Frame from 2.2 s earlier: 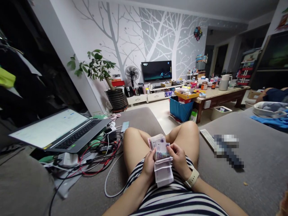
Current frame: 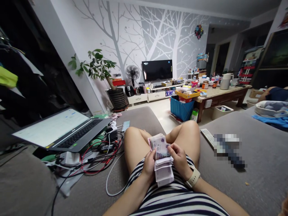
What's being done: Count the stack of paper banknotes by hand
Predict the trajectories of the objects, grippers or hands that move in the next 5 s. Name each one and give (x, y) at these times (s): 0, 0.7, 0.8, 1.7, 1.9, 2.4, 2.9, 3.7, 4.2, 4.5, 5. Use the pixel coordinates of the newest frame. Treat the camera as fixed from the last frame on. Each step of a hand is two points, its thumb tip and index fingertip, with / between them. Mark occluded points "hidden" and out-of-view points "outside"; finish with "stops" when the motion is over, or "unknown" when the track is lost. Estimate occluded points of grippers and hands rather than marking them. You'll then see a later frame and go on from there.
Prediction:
right hand: (168, 147)/(169, 153) (168, 147)/(167, 151) (168, 147)/(167, 151) (168, 147)/(167, 151) (168, 147)/(167, 152) (167, 147)/(166, 152) (167, 148)/(166, 152) (167, 148)/(167, 153) (167, 148)/(166, 153) (169, 147)/(167, 158) (163, 149)/(168, 151)

